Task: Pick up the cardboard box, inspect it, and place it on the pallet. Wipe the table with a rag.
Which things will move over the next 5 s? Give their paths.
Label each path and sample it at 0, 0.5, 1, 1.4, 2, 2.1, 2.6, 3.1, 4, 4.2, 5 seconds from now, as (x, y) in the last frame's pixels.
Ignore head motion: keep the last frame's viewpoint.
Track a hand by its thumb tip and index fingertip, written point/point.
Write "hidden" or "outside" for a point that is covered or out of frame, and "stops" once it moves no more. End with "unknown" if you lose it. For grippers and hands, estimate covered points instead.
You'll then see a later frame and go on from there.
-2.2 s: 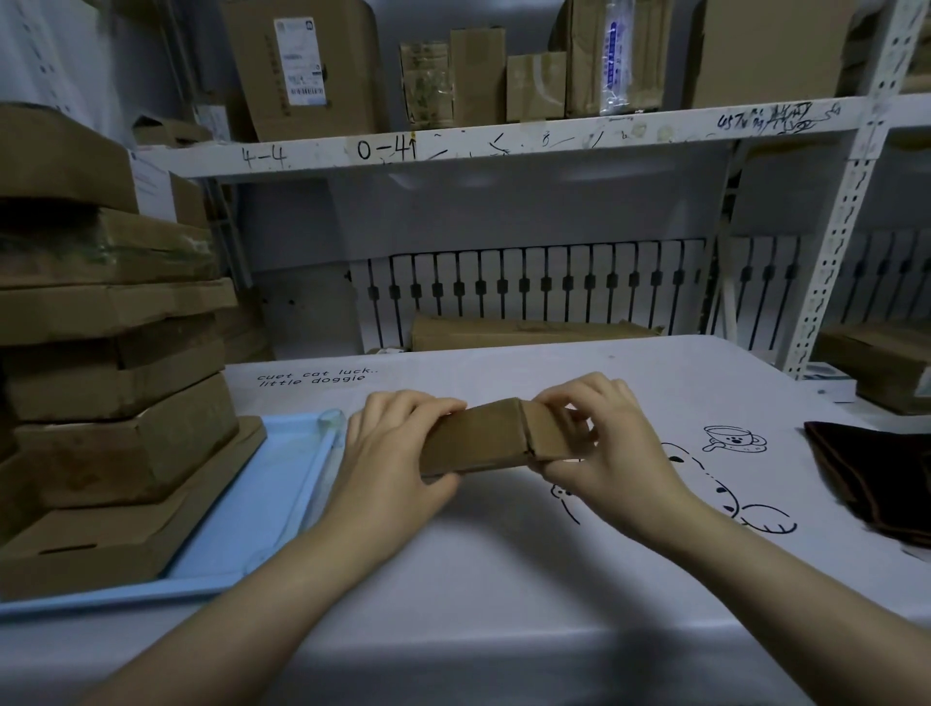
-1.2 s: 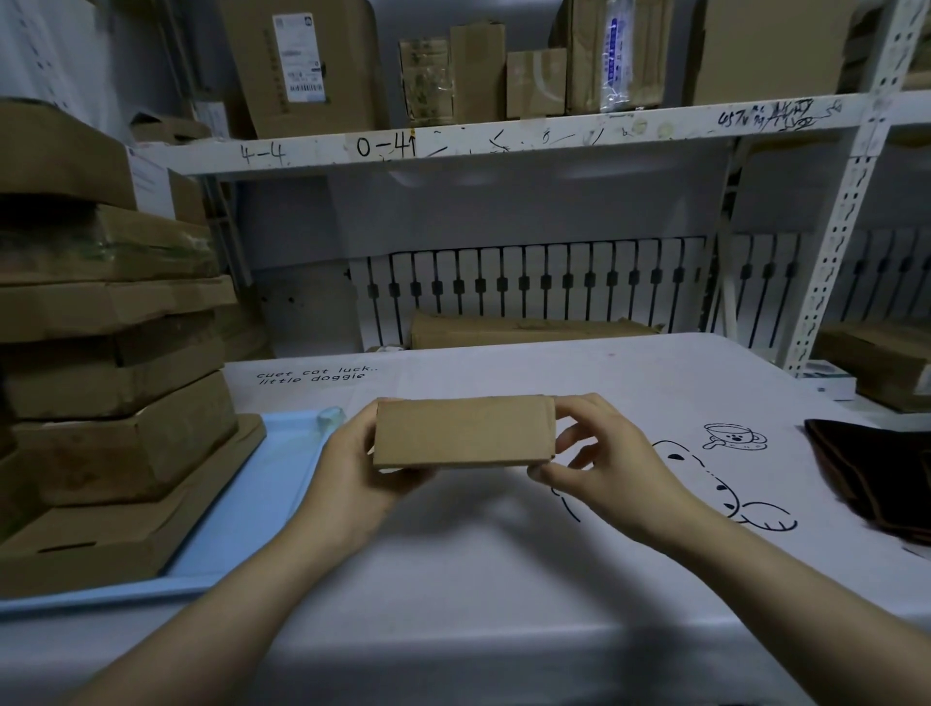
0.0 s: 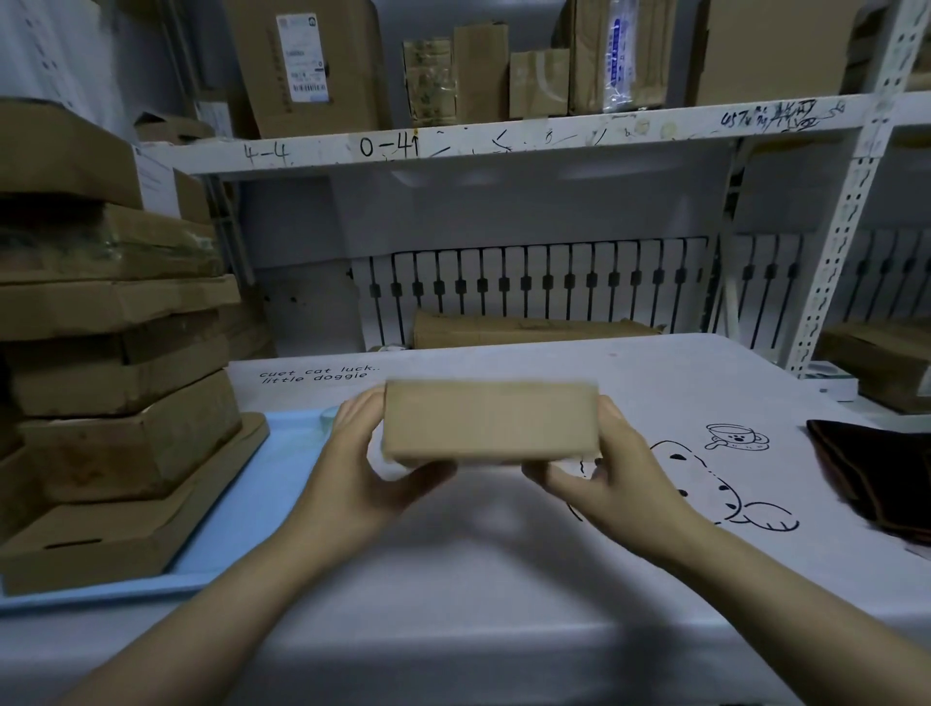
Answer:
flat cardboard box with white barcode label: (492, 422) (444, 410) (383, 331) (70, 147) outside outside outside outside outside stops
dark brown rag: (880, 472) (880, 472) hidden hidden hidden hidden hidden hidden hidden hidden outside
left hand: (454, 453)/(431, 409) (417, 397)/(438, 413) (355, 361)/(308, 311) outside outside outside outside outside outside outside (636, 502)/(610, 451)
right hand: (530, 457)/(524, 417) (500, 408)/(500, 384) (436, 305)/(446, 273) (143, 95)/(178, 76) outside outside outside outside outside outside (812, 462)/(847, 424)

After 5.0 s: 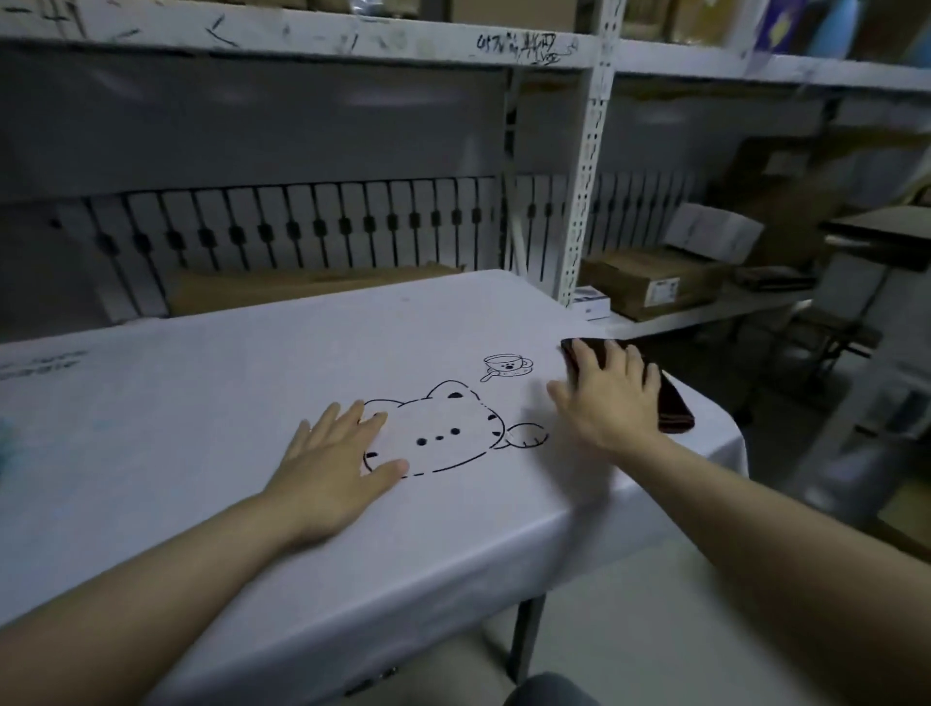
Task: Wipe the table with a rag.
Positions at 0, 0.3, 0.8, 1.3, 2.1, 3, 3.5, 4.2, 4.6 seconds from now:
dark brown rag: (633, 383) (620, 376) (436, 409) (294, 447) outside stops
left hand: (405, 454)/(384, 404) (413, 455)/(391, 409) (348, 473)/(333, 423) (160, 562)/(154, 505) outside outside outside outside outside
right hand: (555, 379)/(580, 340) (581, 380)/(596, 371) (420, 411)/(420, 379) (290, 438)/(289, 402) outside outside outside (39, 462)/(29, 448) (46, 449)/(44, 437)

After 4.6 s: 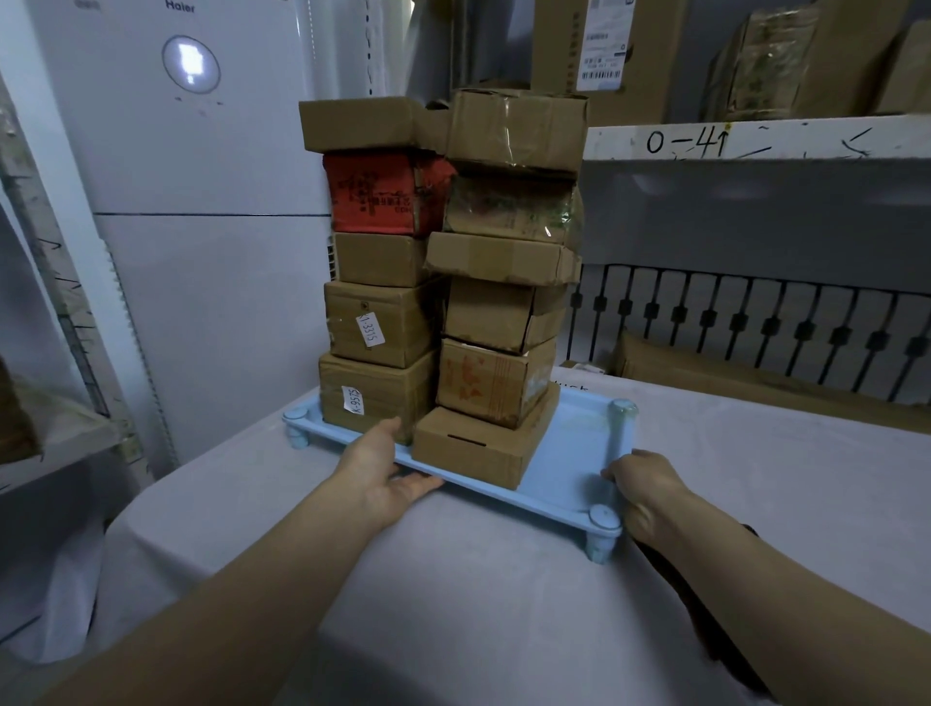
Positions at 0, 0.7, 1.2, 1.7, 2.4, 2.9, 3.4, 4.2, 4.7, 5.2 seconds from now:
dark brown rag: (706, 611) (761, 635) outside (283, 522) (284, 571) outside outside outside (857, 566) (744, 439)
left hand: (413, 422)/(417, 433) (427, 526)/(425, 505) (352, 623)/(386, 566) (262, 606)/(287, 573) (251, 601)/(275, 569) outside/(654, 616) outside/(859, 657) (846, 622)/(812, 577) (684, 479)/(669, 449) (778, 562)/(684, 517)
right hand: (609, 478)/(604, 465) (682, 571)/(665, 517) (561, 660)/(501, 616) (299, 513)/(275, 469) (281, 549)/(264, 515) outside/(867, 632) outside outside (754, 582)/(703, 557) (679, 435)/(658, 408)

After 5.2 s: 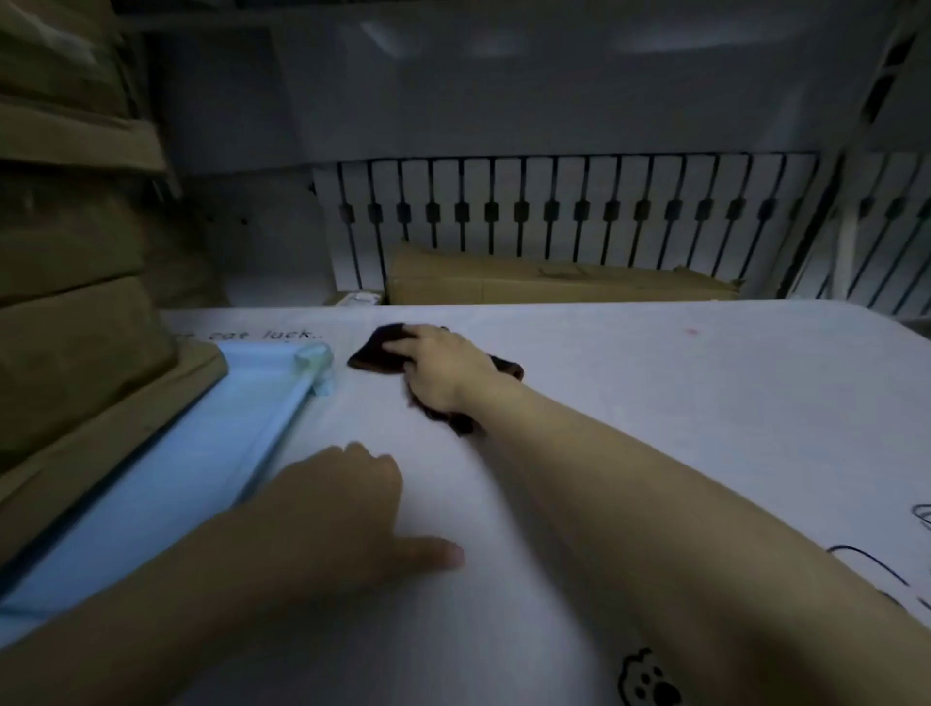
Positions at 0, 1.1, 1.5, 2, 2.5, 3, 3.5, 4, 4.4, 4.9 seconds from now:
dark brown rag: (433, 374) (831, 356) outside (551, 528) outside outside outside outside outside outside
left hand: (466, 548)/(380, 501) (683, 486)/(612, 401) (688, 479)/(611, 400) (487, 458)/(446, 414) outside/(487, 604) outside/(323, 675) outside outside/(242, 674) outside/(219, 665) outside/(554, 666)
right hand: (411, 369)/(389, 339) (827, 364)/(804, 327) outside (516, 554)/(457, 501) outside outside/(560, 693) outside outside/(453, 620) outside outside

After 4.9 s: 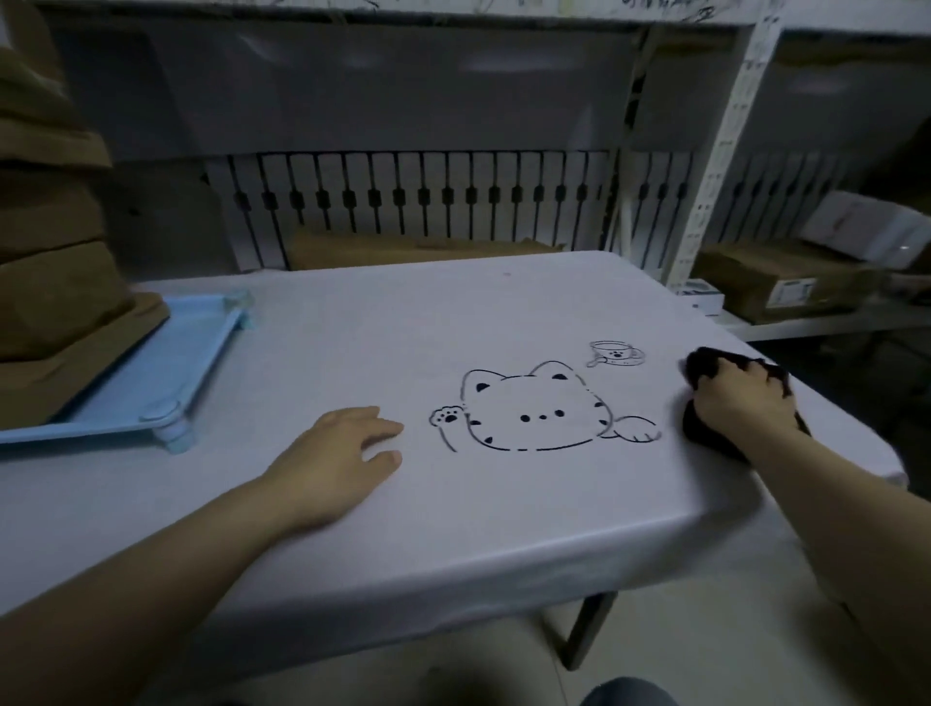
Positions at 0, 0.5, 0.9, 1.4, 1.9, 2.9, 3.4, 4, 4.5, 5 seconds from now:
dark brown rag: (739, 403) (326, 421) (182, 645) (277, 438) (273, 462) (220, 390) (299, 311) (363, 360) (372, 481) (338, 442)
left hand: (397, 448)/(399, 417) (152, 460)/(166, 455) (102, 480)/(127, 485) (189, 396)/(240, 433) (258, 395)/(285, 385) (158, 300)/(230, 320) (283, 333)/(239, 266) (308, 366)/(292, 308) (297, 517)/(305, 485) (228, 411)/(256, 423)
right hand: (705, 384)/(715, 371) (269, 426)/(263, 392) (147, 634)/(48, 632) (267, 352)/(231, 383) (234, 319)/(232, 353) (227, 371)/(287, 329) (356, 282)/(347, 269) (372, 307)/(374, 295) (435, 474)/(396, 454) (348, 451)/(334, 410)

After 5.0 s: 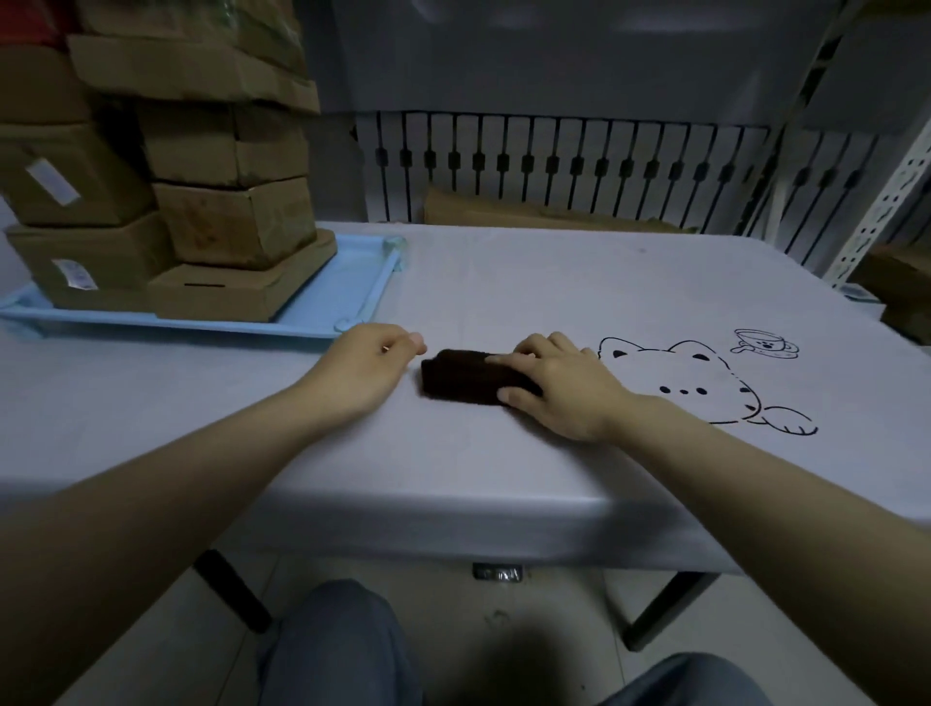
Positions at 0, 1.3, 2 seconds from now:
dark brown rag: (487, 378) (367, 302) (331, 280)
left hand: (416, 332)/(429, 348) (350, 252)/(358, 276) (344, 320)/(332, 327)
right hand: (498, 387)/(485, 351) (376, 279)/(359, 279) (364, 290)/(361, 288)

